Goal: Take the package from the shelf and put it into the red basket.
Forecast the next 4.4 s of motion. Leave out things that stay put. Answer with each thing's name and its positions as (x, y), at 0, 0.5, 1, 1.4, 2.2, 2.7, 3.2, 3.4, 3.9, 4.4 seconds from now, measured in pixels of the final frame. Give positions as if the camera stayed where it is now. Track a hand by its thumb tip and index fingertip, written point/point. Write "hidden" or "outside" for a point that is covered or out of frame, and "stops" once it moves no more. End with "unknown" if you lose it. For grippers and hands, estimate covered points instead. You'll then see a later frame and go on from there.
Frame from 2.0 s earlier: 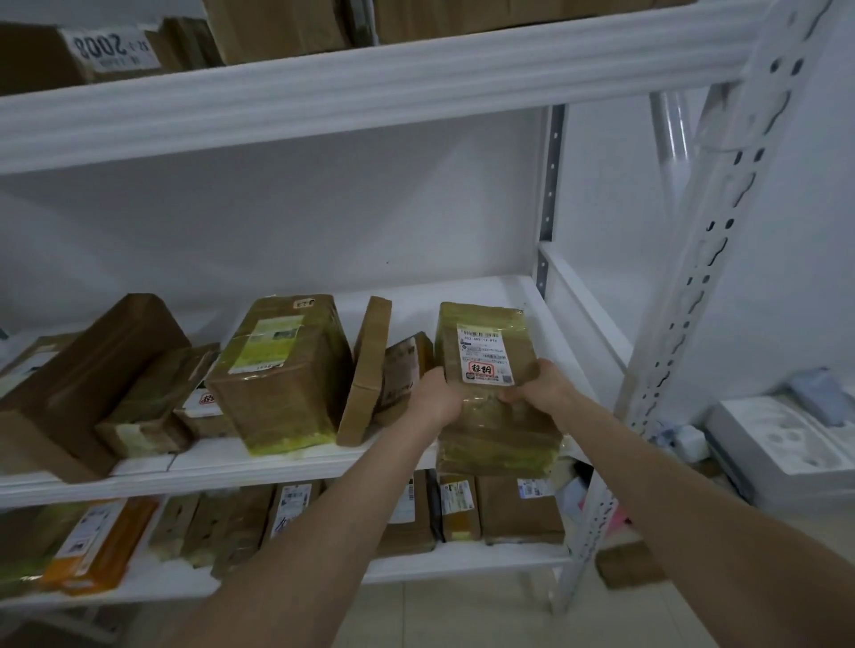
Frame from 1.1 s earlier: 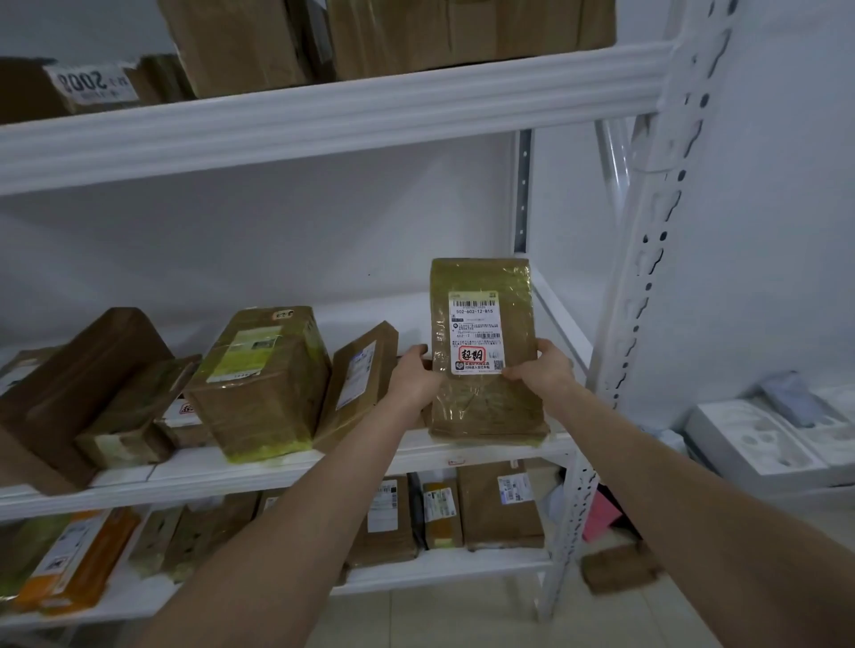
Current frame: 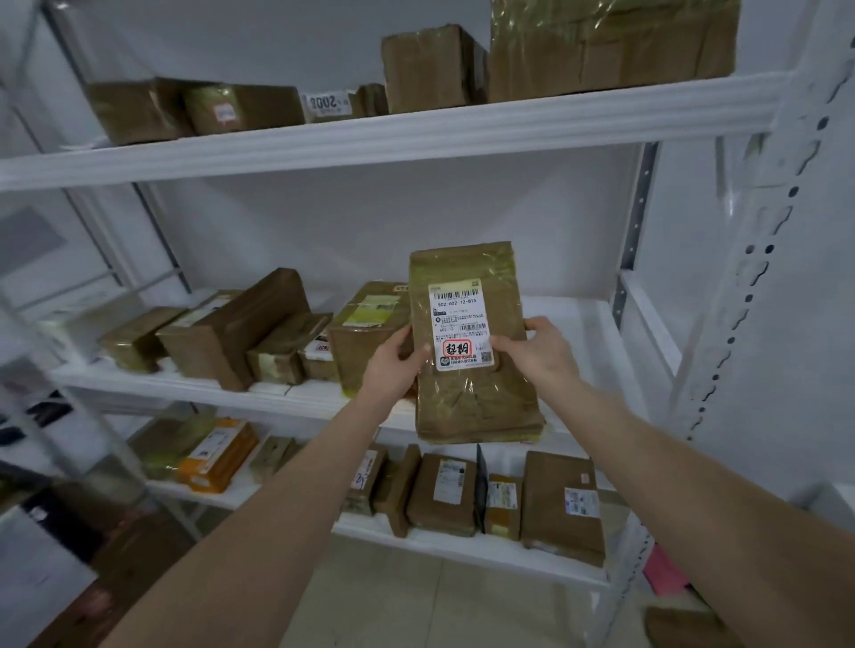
long yellow-taped parcel with white label: (472, 342) (303, 416) (102, 537) outside outside outside outside outside outside outside
left hand: (429, 340)/(409, 321) (256, 409)/(247, 392) (53, 578)/(48, 538) outside outside outside outside outside outside outside
right hand: (488, 334)/(517, 325) (317, 404)/(358, 390) (98, 557)/(148, 502) outside/(32, 536) outside outside outside outside outside outside

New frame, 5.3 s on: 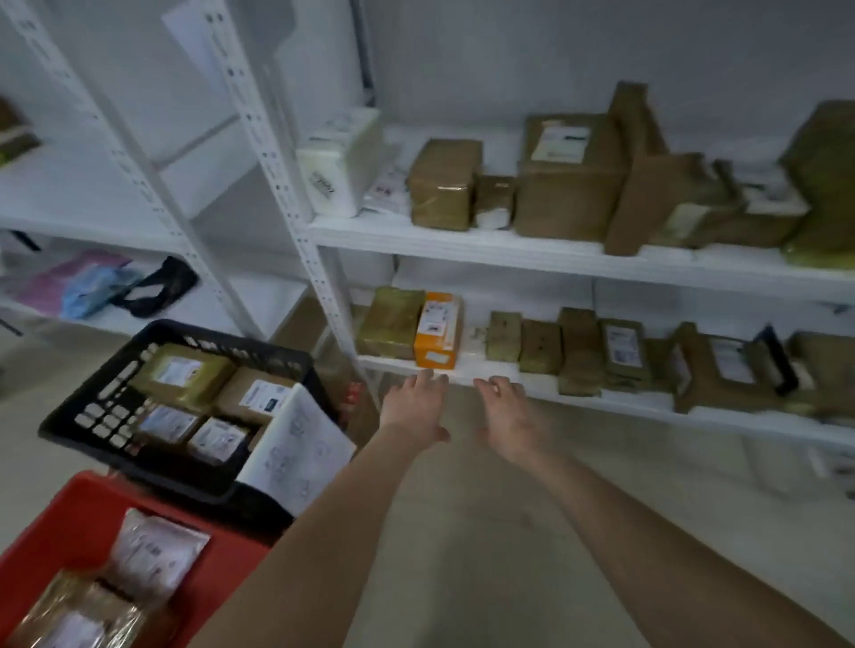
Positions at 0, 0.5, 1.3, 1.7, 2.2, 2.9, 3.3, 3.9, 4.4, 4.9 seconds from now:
large taped box with yellow label: (822, 180) (822, 180) (822, 180) (822, 180) (822, 180) (822, 180) (822, 180) (822, 180) (848, 192) outside
left hand: (449, 436)/(442, 372) (844, 430)/(854, 353) outside outside outside outside outside outside outside/(854, 136) outside
right hand: (476, 424)/(477, 375) outside outside outside outside outside outside outside outside outside

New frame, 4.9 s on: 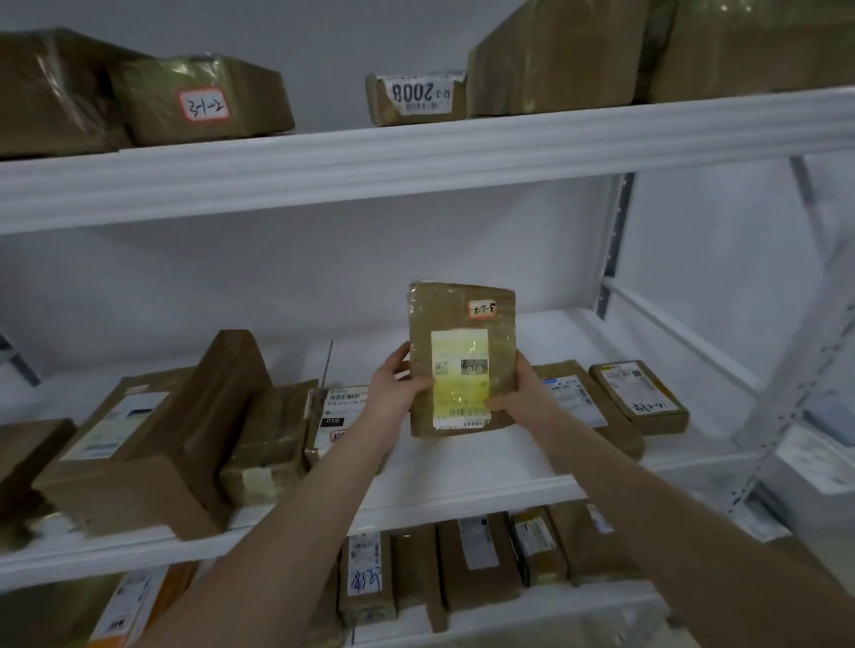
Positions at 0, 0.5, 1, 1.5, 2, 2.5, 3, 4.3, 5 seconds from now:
large taped box with yellow label: (462, 358) (469, 371) (500, 399) (520, 393) stops
small box with 010 label: (342, 421) (342, 421) (342, 421) (342, 421) (339, 429) (356, 434) (373, 437) (328, 448) outside
left hand: (430, 384)/(409, 346) (442, 391)/(429, 345) (479, 386)/(482, 375) (442, 422)/(424, 394) (291, 447)/(293, 416) (305, 429)/(315, 422) (374, 434)/(361, 428) (303, 466)/(282, 431) outside
right hand: (485, 409)/(493, 356) (504, 383)/(515, 351) (526, 395)/(532, 373) (455, 381)/(463, 341) (334, 473)/(338, 415) (352, 453)/(372, 433) (380, 437)/(386, 432) (349, 455)/(369, 413) outside

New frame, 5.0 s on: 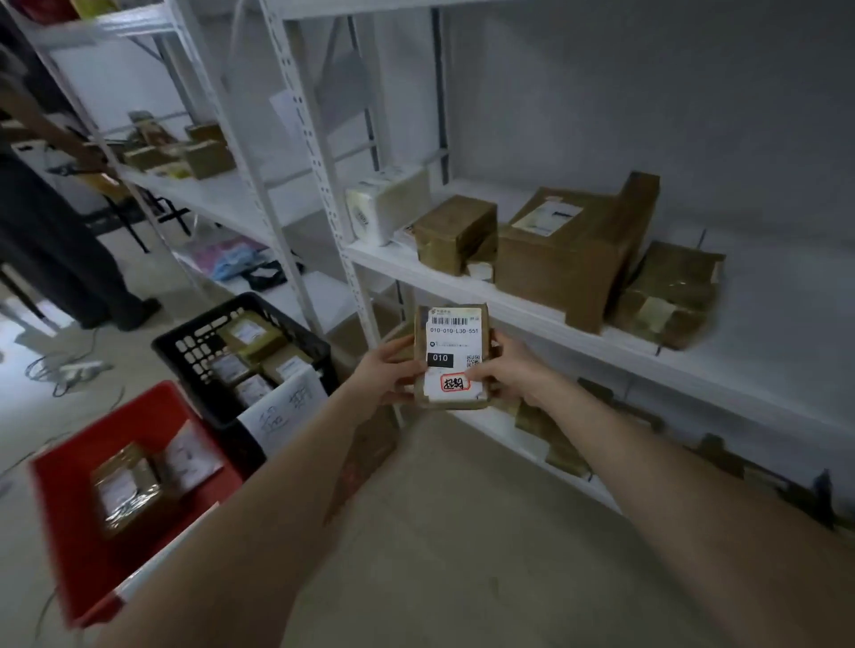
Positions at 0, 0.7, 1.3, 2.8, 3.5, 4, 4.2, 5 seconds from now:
small box with 010 label: (453, 355) (160, 429) (115, 443) (110, 403) hidden hidden hidden hidden
tape-wrapped brown box with 010 label: (668, 294) (668, 294) (668, 294) (668, 294) (668, 294) (668, 294) (668, 285) (756, 309)
left hand: (429, 370)/(420, 340) (148, 466)/(138, 437) (104, 463)/(105, 454) (164, 382)/(164, 356) (449, 381)/(466, 343) (660, 323)/(675, 287) (677, 291)/(668, 268) (743, 308)/(720, 285)
right hand: (466, 380)/(471, 340) (187, 438)/(194, 401) (131, 452)/(144, 435) (173, 376)/(178, 352) (467, 387)/(487, 356) (663, 350)/(702, 317) (687, 300)/(717, 306) (818, 303)/(807, 303)

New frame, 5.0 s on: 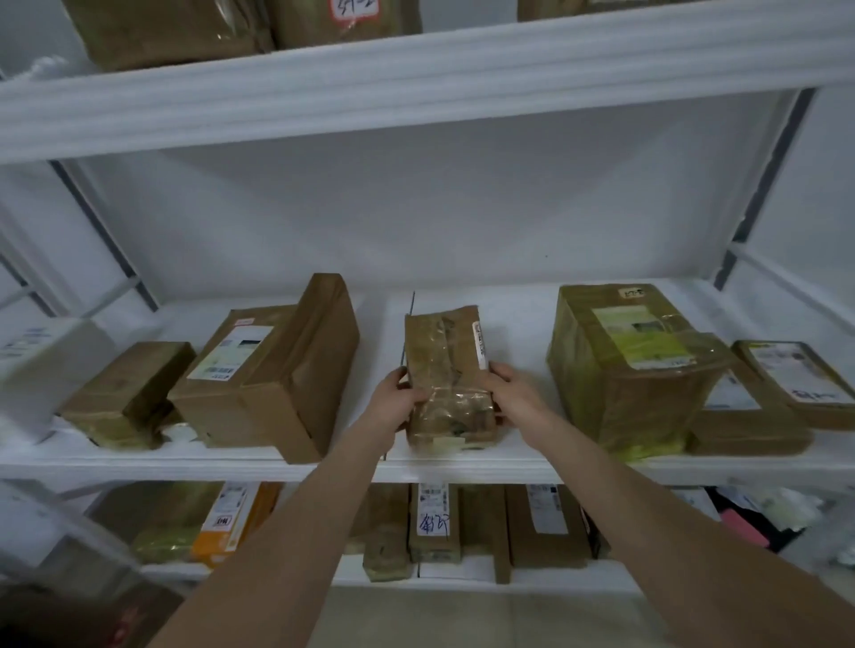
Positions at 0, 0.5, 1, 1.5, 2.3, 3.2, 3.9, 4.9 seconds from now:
tape-wrapped brown box with 010 label: (449, 377) (436, 349) (438, 357) (448, 353) (459, 403) (436, 426) (456, 387) (273, 593)
left hand: (428, 392)/(411, 368) (381, 357)/(396, 340) (396, 356)/(392, 343) (413, 369)/(401, 353) (424, 415)/(449, 379) (413, 427)/(419, 409) (435, 410)/(417, 359) (249, 639)/(238, 562)
right hand: (474, 370)/(472, 367) (484, 376)/(480, 343) (469, 359)/(470, 359) (465, 383)/(483, 357) (487, 397)/(481, 376) (450, 424)/(458, 410) (480, 418)/(491, 362) (295, 614)/(306, 536)

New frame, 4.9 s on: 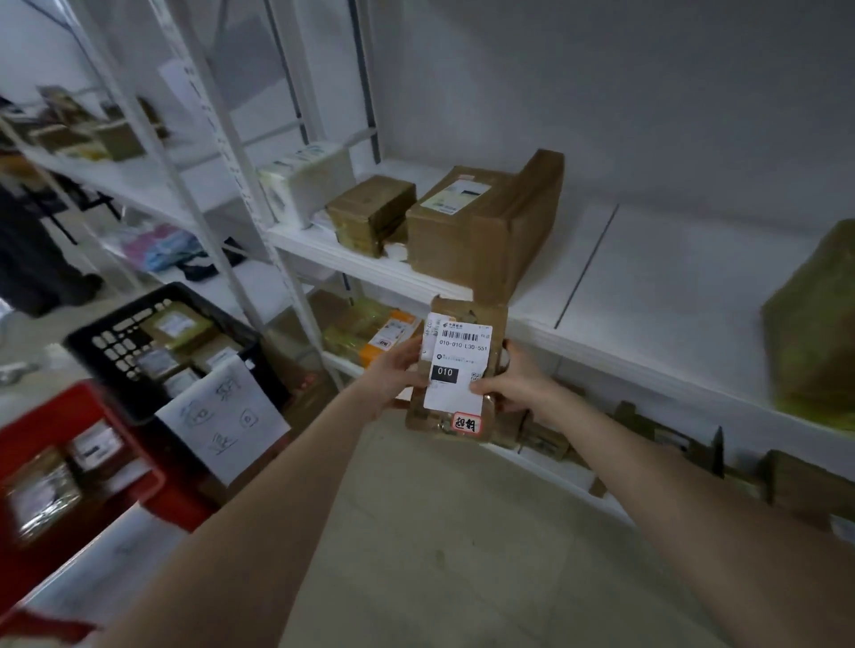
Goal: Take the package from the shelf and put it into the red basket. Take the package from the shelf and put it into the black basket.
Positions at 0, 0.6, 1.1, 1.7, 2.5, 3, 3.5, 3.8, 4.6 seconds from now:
tape-wrapped brown box with 010 label: (457, 369) (105, 431) (15, 460) (108, 486) (78, 479) (40, 463) hidden hidden hidden
long thin cardboard box: (521, 224) (521, 224) (521, 224) (521, 224) (521, 224) (521, 224) (521, 224) (521, 224) (552, 254)
left hand: (435, 388)/(434, 341) (100, 458)/(93, 423) outside (86, 498)/(95, 484) (73, 497)/(62, 488) (102, 399)/(107, 366) (312, 369)/(321, 327) (434, 340)/(441, 298) (545, 228)/(551, 220)
right hand: (467, 389)/(482, 348) (146, 439)/(157, 394) (45, 459)/(53, 433) (107, 489)/(141, 458) (74, 486)/(98, 452) (112, 391)/(131, 356) (324, 373)/(349, 337) (456, 348)/(487, 318) (556, 227)/(568, 249)

